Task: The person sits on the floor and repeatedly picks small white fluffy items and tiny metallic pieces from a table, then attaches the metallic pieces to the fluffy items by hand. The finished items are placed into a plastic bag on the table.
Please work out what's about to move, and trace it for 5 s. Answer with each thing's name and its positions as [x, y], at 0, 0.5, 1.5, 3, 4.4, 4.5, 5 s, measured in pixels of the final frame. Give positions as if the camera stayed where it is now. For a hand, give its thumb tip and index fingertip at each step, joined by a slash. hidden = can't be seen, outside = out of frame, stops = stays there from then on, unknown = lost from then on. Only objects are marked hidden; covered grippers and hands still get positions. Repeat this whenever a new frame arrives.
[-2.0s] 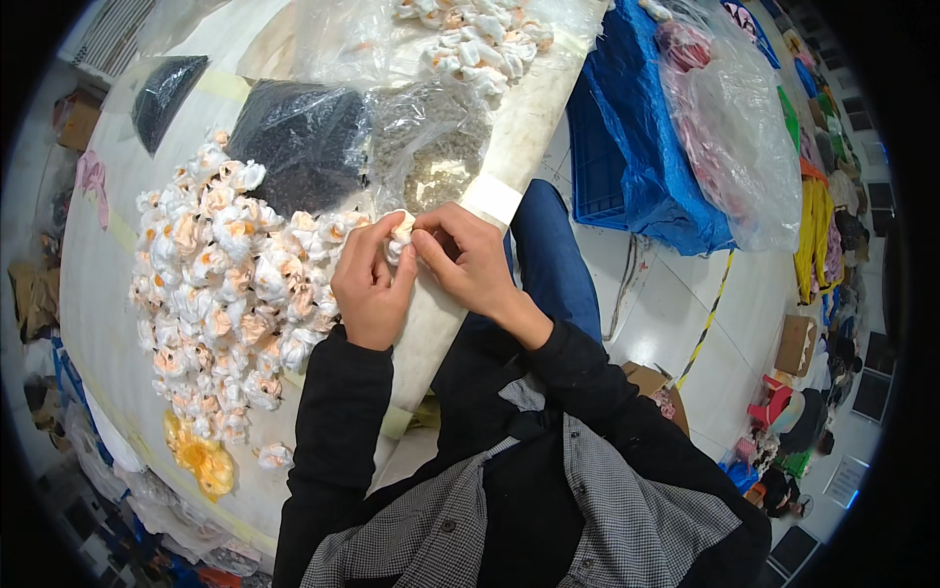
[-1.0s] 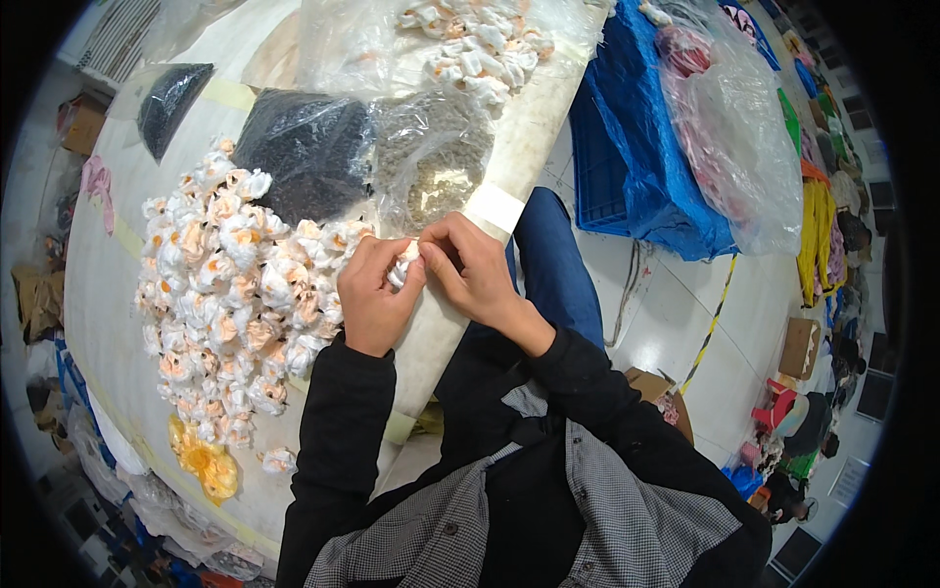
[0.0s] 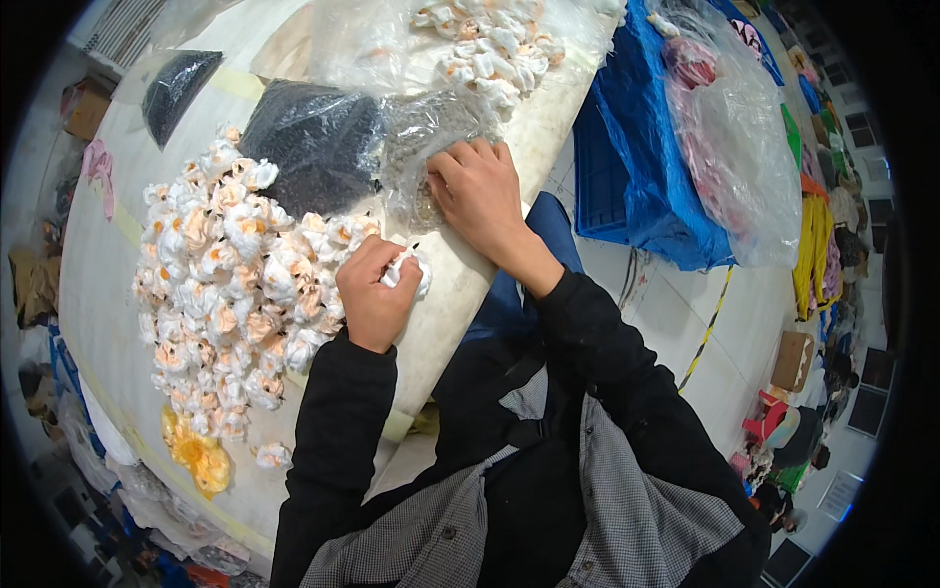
white and peach fabric toy piece: [408, 272] [408, 268] [412, 271] [425, 284] [416, 302] [416, 303] hidden
left hand: [409, 258]/[401, 258] [407, 259]/[401, 255] [419, 265]/[415, 259] [433, 277]/[428, 271] [426, 317]/[422, 304] [417, 298]/[415, 286] [267, 289]/[262, 265]
right hand: [430, 181]/[435, 170] [413, 192]/[419, 181] [433, 247]/[425, 245] [442, 270]/[448, 260] [435, 295]/[439, 284] [427, 286]/[426, 273] [445, 68]/[439, 60]

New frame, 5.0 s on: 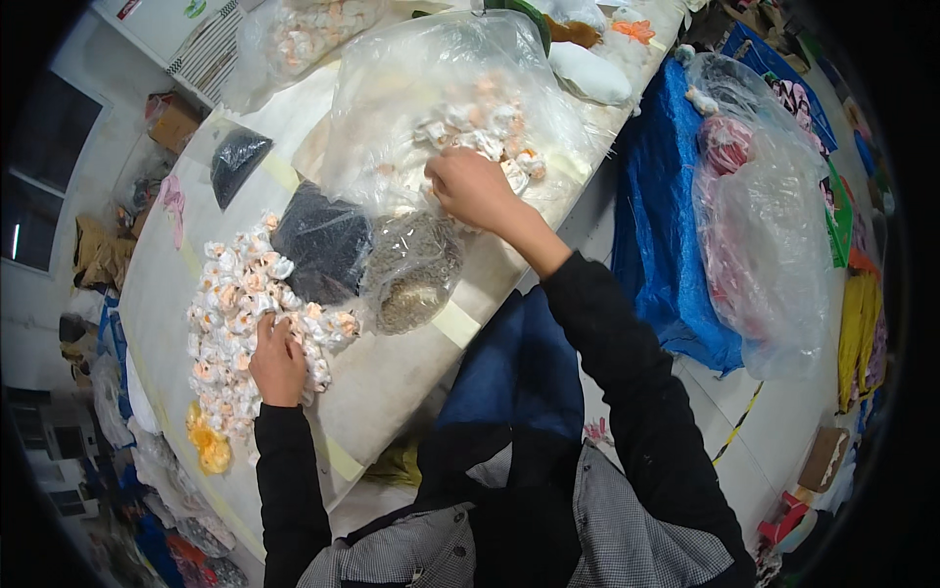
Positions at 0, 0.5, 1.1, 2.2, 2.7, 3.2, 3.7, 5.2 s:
white and peach fabric toy piece: hidden hidden [397, 327] [390, 312] [377, 315] [389, 343] [395, 345] [398, 347]
left hand: [286, 341]/[285, 323] [365, 301]/[363, 291] [388, 324]/[384, 294] [382, 326]/[375, 304] [389, 334]/[382, 322] [400, 346]/[397, 334] [403, 345]/[396, 341] [408, 343]/[404, 337]
right hand: [437, 186]/[434, 177] [405, 162]/[394, 146] [396, 323]/[401, 298] [416, 323]/[421, 315] [396, 335]/[398, 325] [403, 341]/[403, 333] [418, 326]/[423, 320] [412, 338]/[419, 333]

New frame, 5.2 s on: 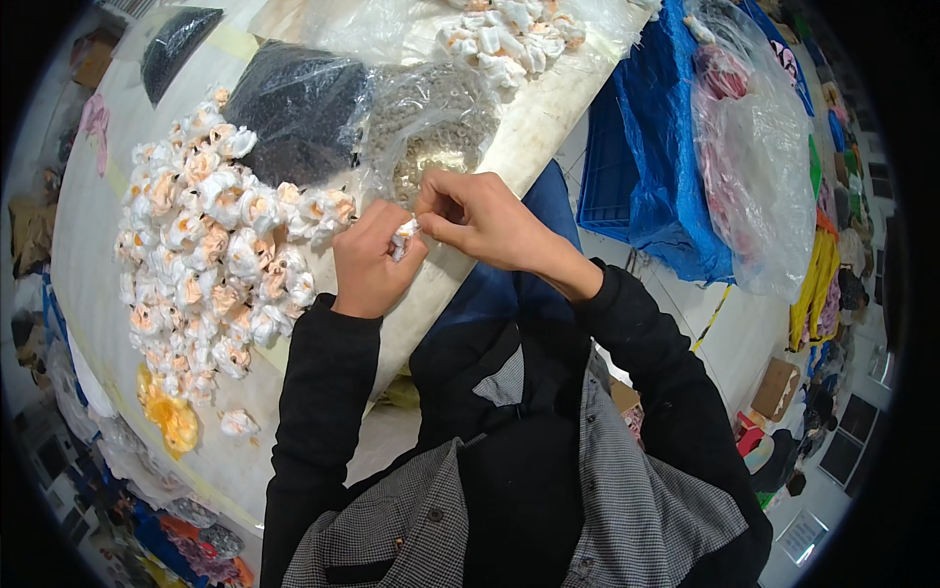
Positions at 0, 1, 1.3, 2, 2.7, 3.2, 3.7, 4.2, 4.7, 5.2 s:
white and peach fabric toy piece: [404, 237] [398, 229] [391, 220] [378, 210] [383, 233] [393, 235] [391, 233] stops
left hand: [415, 231]/[409, 224] [411, 232]/[403, 223] [397, 223]/[390, 209] [373, 206]/[364, 197] [416, 231]/[405, 202] [406, 232]/[404, 230] [402, 226]/[398, 229] [392, 221]/[387, 225] [394, 218]/[389, 218] [393, 217]/[388, 216]
right hand: [427, 221]/[434, 214] [416, 221]/[422, 218] [417, 208]/[414, 207] [394, 231]/[405, 215] [407, 235]/[413, 231] [412, 223]/[420, 221] [413, 217]/[417, 213] [419, 216]/[417, 201] [414, 168]/[419, 161] [415, 154]/[425, 148]

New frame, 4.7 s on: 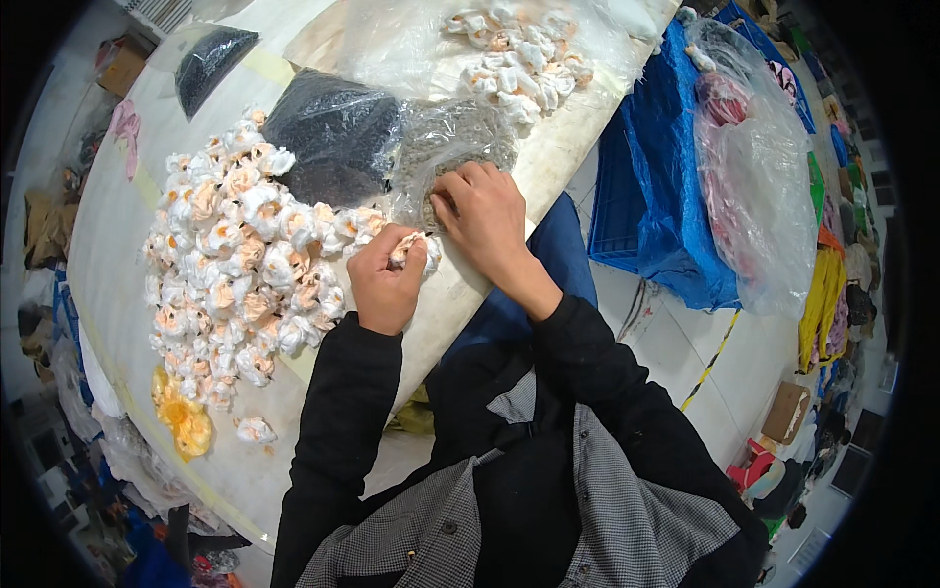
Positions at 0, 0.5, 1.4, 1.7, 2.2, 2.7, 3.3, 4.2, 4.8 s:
right hand: [439, 196]/[443, 190] [441, 183]/[450, 178] [430, 209]/[432, 199] [437, 207]/[439, 195] [424, 195]/[431, 182] [436, 192]/[436, 182] [432, 198]/[435, 190] [441, 215]/[429, 212] [437, 232]/[427, 227]

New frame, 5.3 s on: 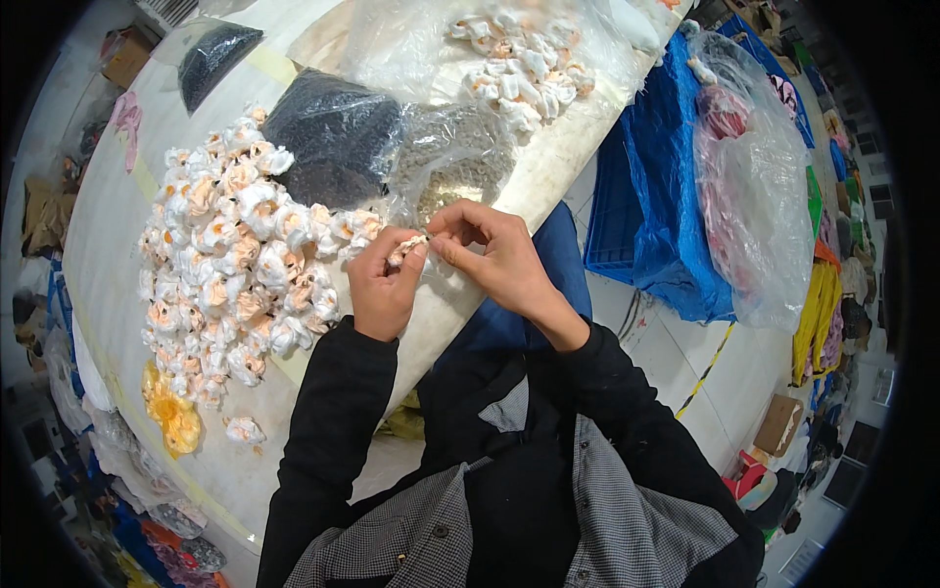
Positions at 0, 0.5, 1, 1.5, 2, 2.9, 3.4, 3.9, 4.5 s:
white and peach fabric toy piece: [408, 250] [417, 251] [420, 252] [422, 255] [427, 262] hidden hidden hidden hidden
white and peach fabric toy piece: hidden hidden hidden hidden hidden hidden [466, 196] [433, 238] [432, 244]
left hand: [421, 245]/[419, 243] [425, 251]/[425, 247] [422, 258]/[425, 249] [420, 262]/[425, 246] [422, 266]/[427, 247] [248, 275]/[215, 232] [428, 240]/[409, 187] [440, 250]/[423, 209] [433, 255]/[418, 216]
right hand: [436, 243]/[437, 233] [442, 248]/[451, 243] [440, 250]/[450, 246] [439, 253]/[448, 249] [440, 258]/[447, 253] [453, 57]/[457, 51] [493, 166]/[486, 187] [454, 233]/[448, 212] [457, 250]/[452, 223]

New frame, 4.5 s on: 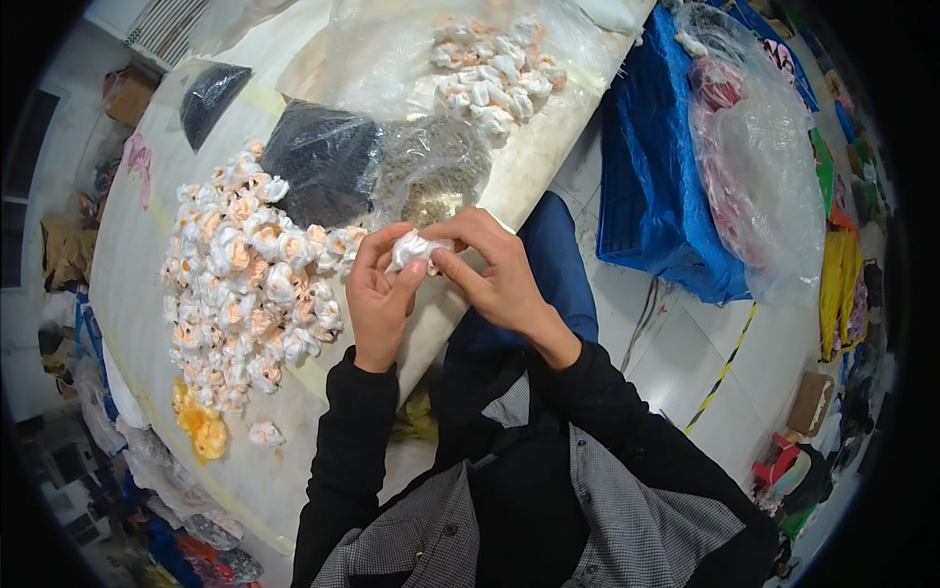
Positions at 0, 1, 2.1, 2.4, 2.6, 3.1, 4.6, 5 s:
white and peach fabric toy piece: [416, 251] [445, 261] [430, 269] [421, 275] [407, 270] stops
left hand: [418, 262]/[404, 227] [440, 262]/[443, 233] [445, 270]/[441, 252] [430, 271]/[422, 267] [417, 269]/[410, 268] [420, 265]/[412, 265] [427, 262]/[417, 260] [419, 262]/[407, 263]
right hand: [437, 255]/[430, 230] [460, 251]/[456, 240] [447, 254]/[456, 254] [441, 251]/[448, 251] [436, 219]/[442, 212] [426, 214]/[431, 207] [423, 252]/[428, 247] [416, 219]/[419, 210]

